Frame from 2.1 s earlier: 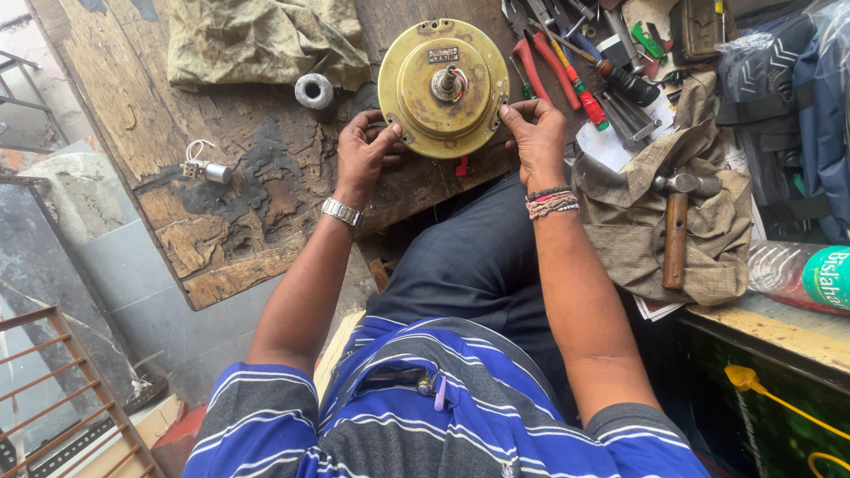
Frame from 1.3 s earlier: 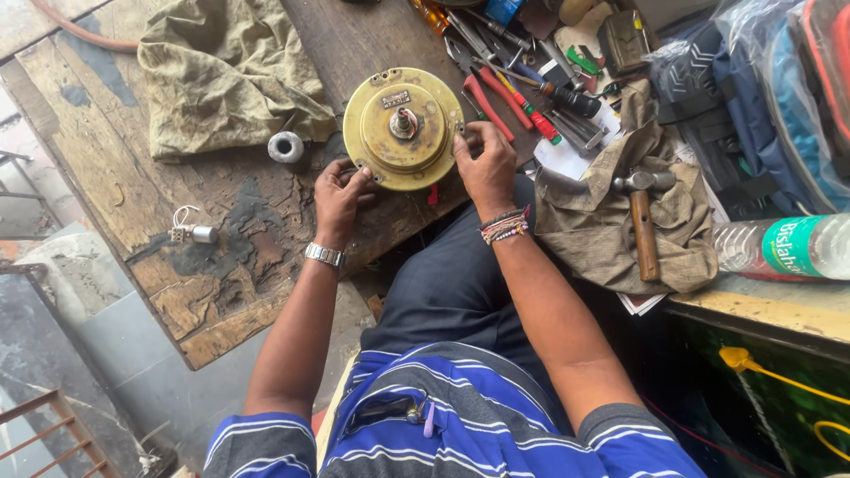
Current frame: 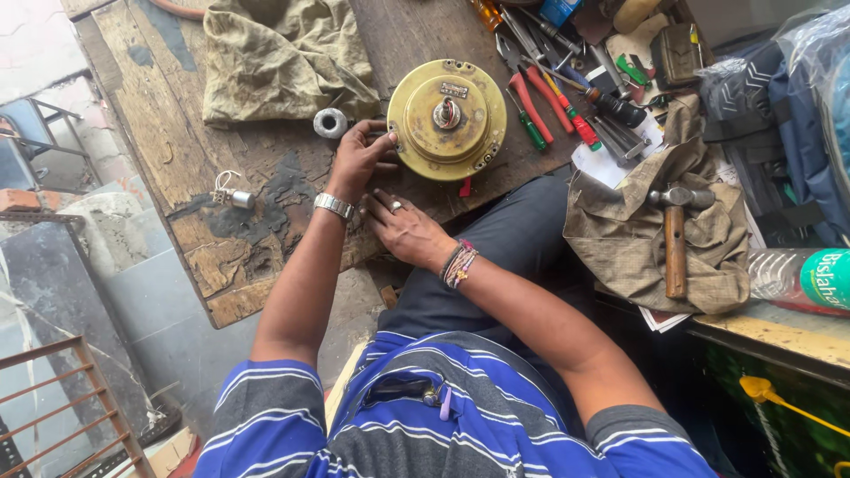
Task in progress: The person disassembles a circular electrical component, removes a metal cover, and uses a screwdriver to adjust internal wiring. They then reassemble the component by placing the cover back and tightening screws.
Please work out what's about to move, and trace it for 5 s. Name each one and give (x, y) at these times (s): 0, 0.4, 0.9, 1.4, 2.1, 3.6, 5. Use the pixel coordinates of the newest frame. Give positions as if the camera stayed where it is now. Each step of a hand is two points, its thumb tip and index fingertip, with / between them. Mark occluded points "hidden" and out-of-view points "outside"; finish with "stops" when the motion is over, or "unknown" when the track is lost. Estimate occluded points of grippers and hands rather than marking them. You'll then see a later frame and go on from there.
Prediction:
left hand: (394, 135)/(393, 125) (396, 132)/(393, 127) (395, 123)/(389, 111) (395, 126)/(387, 110) (391, 127)/(383, 111) (393, 127)/(393, 122) (409, 143)/(383, 130)
right hand: (382, 230)/(366, 209) (375, 233)/(370, 224) (495, 105)/(496, 95) (459, 60)/(463, 56) (452, 58)/(465, 52) (439, 110)/(431, 93) (615, 118)/(618, 90)

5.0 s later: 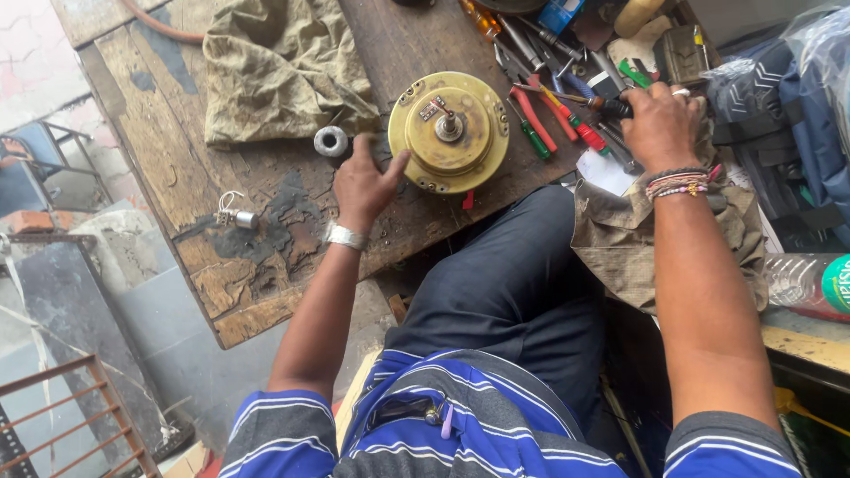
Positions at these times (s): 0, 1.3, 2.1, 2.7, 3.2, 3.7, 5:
large black-handled screwdriver: (604, 105) (543, 72) (534, 36) (533, 42) (532, 48) (523, 46) (532, 43)
left hand: (411, 158)/(384, 146) (468, 119)/(445, 116) (468, 116)/(446, 113) (457, 121)/(453, 115) (461, 120)/(465, 107) (460, 118)/(460, 113) (463, 121)/(455, 112)
right hand: (621, 124)/(623, 96) (536, 79)/(559, 31) (512, 47)/outside (512, 58)/outside (512, 60)/outside (500, 58)/outside (508, 52)/outside

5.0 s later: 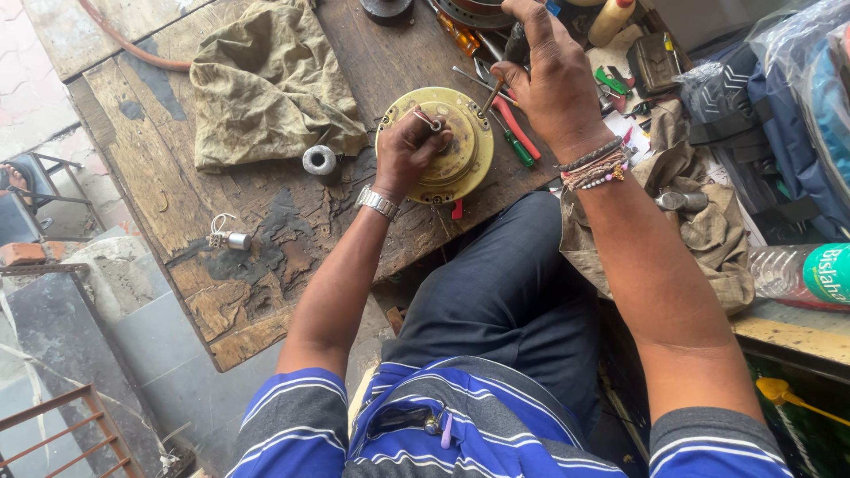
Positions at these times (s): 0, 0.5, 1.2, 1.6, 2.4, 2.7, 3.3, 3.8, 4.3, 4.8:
large black-handled screwdriver: (509, 60) (507, 61) (526, 86) (534, 111) (534, 120) (531, 119) (523, 113) (524, 97) (512, 94) (520, 92)
right hand: (487, 68)/(508, 4) (486, 60)/outside (512, 88)/(541, 38) (523, 118)/(545, 60) (527, 127)/(534, 94) (526, 129)/(529, 95) (508, 124)/(514, 77) (494, 111)/(517, 41) (487, 112)/(512, 41) (497, 107)/(515, 40)

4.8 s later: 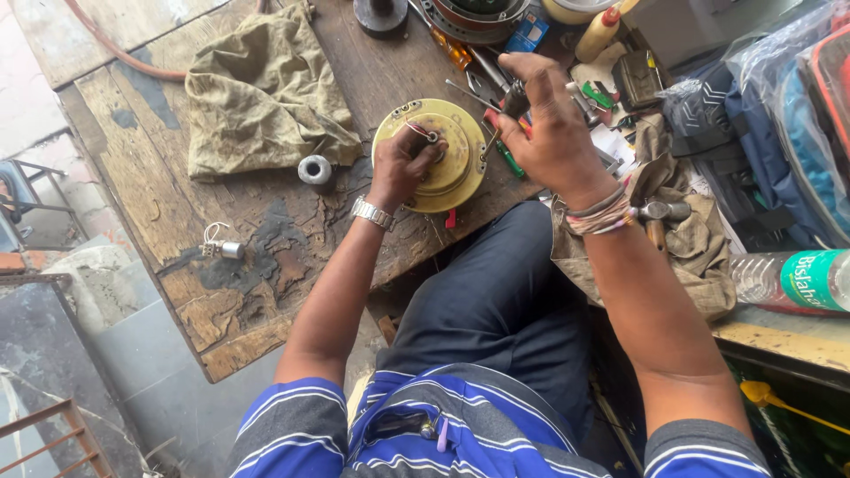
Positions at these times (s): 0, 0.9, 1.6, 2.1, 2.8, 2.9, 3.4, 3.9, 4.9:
large black-handled screwdriver: (511, 108) (513, 117) (509, 118) (505, 118) (522, 130) (523, 135) (531, 138) (532, 138) (517, 123)
right hand: (489, 121)/(506, 59) (495, 128)/(508, 68) (491, 131)/(509, 65) (489, 132)/(495, 73) (504, 141)/(524, 91) (507, 141)/(530, 88) (519, 147)/(541, 96) (513, 146)/(539, 88) (488, 141)/(512, 74)

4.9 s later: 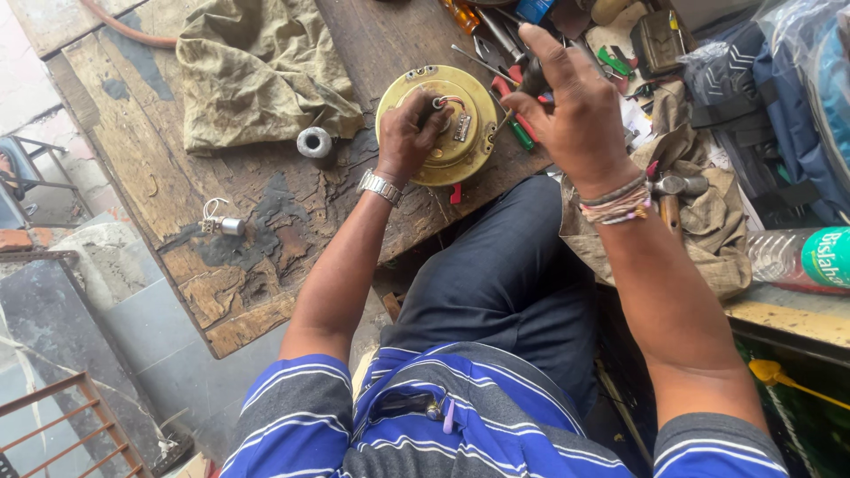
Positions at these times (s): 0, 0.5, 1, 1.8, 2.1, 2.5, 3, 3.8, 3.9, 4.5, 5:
large black-handled screwdriver: (529, 86) (525, 93) (525, 93) (537, 94) (517, 148) (533, 204) (539, 204) (603, 123) (589, 109) (561, 91) (552, 96)
left hand: (449, 110)/(440, 105) (449, 110)/(440, 105) (448, 109)/(440, 105) (451, 111)/(443, 107) (451, 109)/(444, 100) (482, 76)/(460, 103) (487, 73)/(462, 100) (469, 106)/(446, 59) (465, 101)/(450, 64) (467, 106)/(455, 68) (468, 106)/(455, 69)
right hand: (497, 107)/(525, 31) (497, 112)/(513, 41) (502, 113)/(514, 43) (514, 100)/(544, 42) (490, 173)/(498, 119) (466, 188)/(455, 144) (483, 175)/(462, 139) (579, 126)/(633, 79) (573, 107)/(630, 61) (544, 94)/(586, 49) (515, 96)/(570, 35)

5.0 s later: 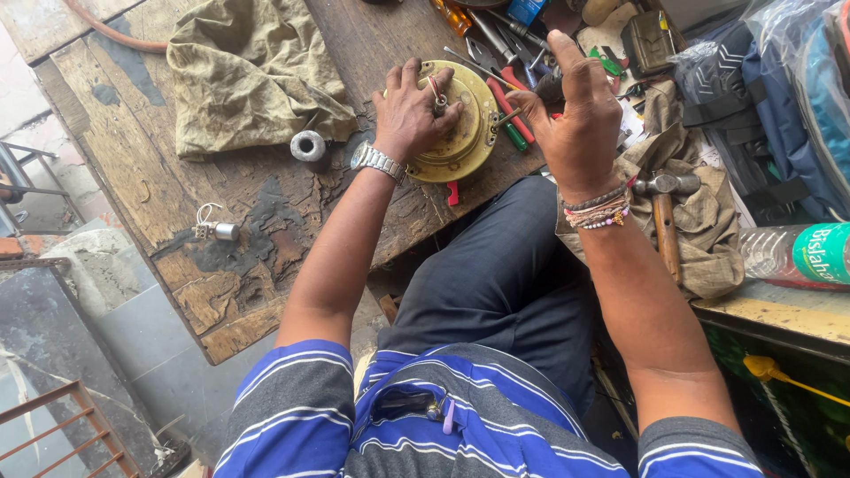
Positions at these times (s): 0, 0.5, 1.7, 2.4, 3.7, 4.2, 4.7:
large black-handled screwdriver: (542, 96) (541, 85) (528, 97) (537, 91) (487, 22) (477, 16) (485, 18)
left hand: (460, 107)/(447, 70) (459, 107)/(447, 71) (462, 109)/(450, 73) (453, 104)/(453, 93) stops
right hand: (505, 96)/(557, 35) (500, 88)/(562, 22) (523, 94)/(527, 46) (525, 98)/(543, 31) (472, 8)/outside outside outside

